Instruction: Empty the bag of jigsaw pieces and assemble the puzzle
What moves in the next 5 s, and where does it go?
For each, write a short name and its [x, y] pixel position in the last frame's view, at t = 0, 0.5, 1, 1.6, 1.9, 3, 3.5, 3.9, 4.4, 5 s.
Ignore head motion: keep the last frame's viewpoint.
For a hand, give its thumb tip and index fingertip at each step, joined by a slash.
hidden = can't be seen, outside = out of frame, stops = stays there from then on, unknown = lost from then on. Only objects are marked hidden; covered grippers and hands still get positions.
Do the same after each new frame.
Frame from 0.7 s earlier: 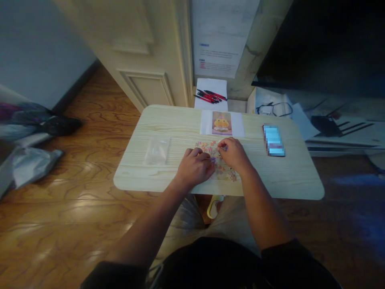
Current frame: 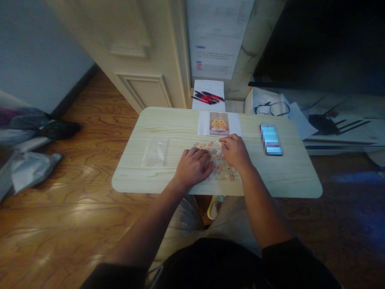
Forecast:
left hand: [212, 164]/[212, 158] [213, 164]/[216, 155] [216, 162]/[216, 153] [224, 155]/[223, 150] [218, 155]/[219, 151] [223, 151]/[223, 150] [230, 159]/[233, 155] [224, 161]/[226, 157] [237, 173]/[239, 163] [213, 154]/[214, 152]
right hand: [225, 144]/[219, 140] [222, 144]/[218, 144] [225, 146]/[223, 142] [228, 147]/[226, 146] [226, 152]/[226, 148] [238, 144]/[236, 146] [239, 142]/[236, 142] [241, 142]/[241, 141] [233, 145]/[231, 145] [242, 148]/[238, 145]

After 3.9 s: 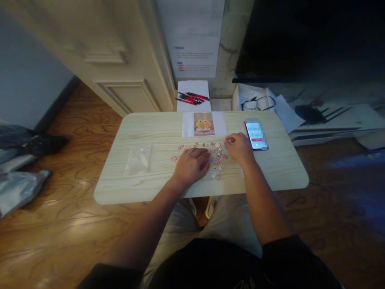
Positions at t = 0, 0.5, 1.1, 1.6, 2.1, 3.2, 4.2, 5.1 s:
left hand: [209, 161]/[212, 157] [222, 172]/[224, 162] [198, 155]/[199, 153] [202, 154]/[203, 153] [220, 165]/[221, 159] [216, 158]/[217, 156] [210, 153]/[210, 151] [214, 155]/[217, 150]
right hand: [226, 141]/[226, 139] [217, 144]/[216, 144] [227, 146]/[223, 144] [223, 152]/[222, 151] [229, 152]/[230, 151] [233, 155]/[233, 151] [226, 152]/[225, 151] [227, 151]/[224, 149]

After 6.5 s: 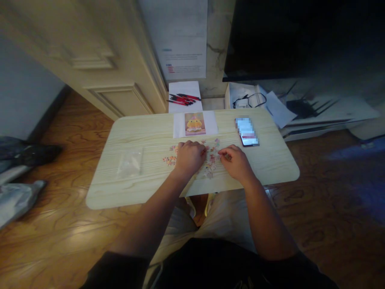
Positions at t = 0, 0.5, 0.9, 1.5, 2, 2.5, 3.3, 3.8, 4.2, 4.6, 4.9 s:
pile of small jigsaw pieces: [200, 157] [199, 157] [198, 158] [198, 158] [198, 157] [199, 159] [196, 158] [197, 158] [196, 157] [194, 158] [192, 160]
left hand: [205, 151]/[204, 153] [208, 162]/[207, 159] [208, 173]/[208, 169] [206, 165]/[206, 162] [214, 166]/[212, 166] [199, 171]/[200, 169] [201, 174]/[202, 170] [201, 175]/[201, 172] [204, 178]/[204, 175] [198, 182]/[201, 179] [187, 183]/[190, 178]
right hand: [222, 156]/[218, 154] [223, 159]/[219, 156] [214, 168]/[212, 163] [220, 170]/[220, 171] [227, 171]/[224, 173] [214, 170]/[211, 167] [212, 168]/[212, 168] [214, 170]/[213, 168] [211, 167]/[209, 165] [199, 165]/[198, 163] [200, 164]/[198, 165]

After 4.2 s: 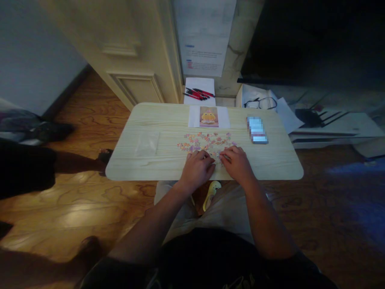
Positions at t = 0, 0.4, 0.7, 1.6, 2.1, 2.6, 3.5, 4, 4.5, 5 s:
left hand: [214, 165]/[214, 163] [208, 168]/[211, 167] [199, 168]/[201, 164] [202, 161]/[201, 153] [202, 160]/[203, 150] [204, 158]/[202, 148] [204, 159]/[203, 148] [205, 159]/[205, 147] [211, 161]/[206, 141] [218, 159]/[214, 139]
right hand: [222, 156]/[220, 155] [210, 154]/[209, 152] [211, 153]/[210, 154] [212, 154]/[207, 146] [210, 152]/[204, 143] [212, 150]/[209, 144] [209, 151]/[207, 144] [208, 155]/[205, 142] [218, 155]/[222, 140] [227, 153]/[226, 142]

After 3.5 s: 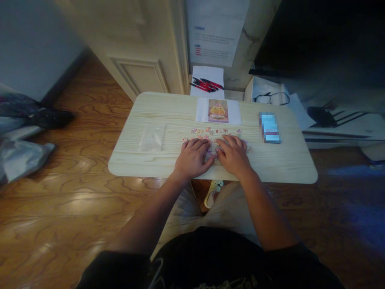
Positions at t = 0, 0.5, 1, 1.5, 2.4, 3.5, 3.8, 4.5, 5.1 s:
pile of small jigsaw pieces: [214, 143] [214, 143] [220, 142] [225, 143] [227, 143] [215, 145] [215, 143] [223, 145] [217, 143]
left hand: [214, 157]/[212, 145] [214, 157]/[214, 143] [221, 159]/[216, 137] [228, 157]/[224, 136] [234, 157]/[233, 142] [210, 157]/[206, 141] [213, 155]/[211, 141] [225, 146]/[226, 136] [205, 150]/[203, 134]
right hand: [219, 149]/[216, 141] [217, 152]/[214, 139] [228, 153]/[233, 137] [238, 151]/[236, 140] [254, 155]/[248, 152] [230, 152]/[225, 143] [225, 143]/[225, 131] [229, 141]/[225, 134] [224, 153]/[229, 138]

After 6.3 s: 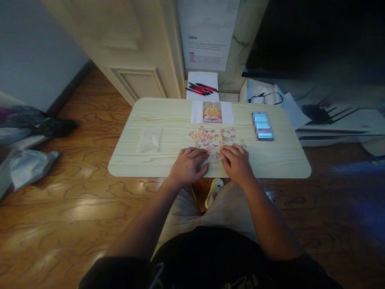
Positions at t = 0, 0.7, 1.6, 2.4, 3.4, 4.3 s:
left hand: [208, 165]/[210, 156] [210, 165]/[212, 158] [197, 158]/[195, 154] [206, 160]/[207, 152] [196, 157]/[200, 144] [198, 157]/[203, 150]
right hand: [224, 157]/[219, 151] [219, 159]/[216, 156] [216, 160]/[213, 155] [212, 161]/[211, 150] [204, 165]/[199, 154] [209, 158]/[205, 157]

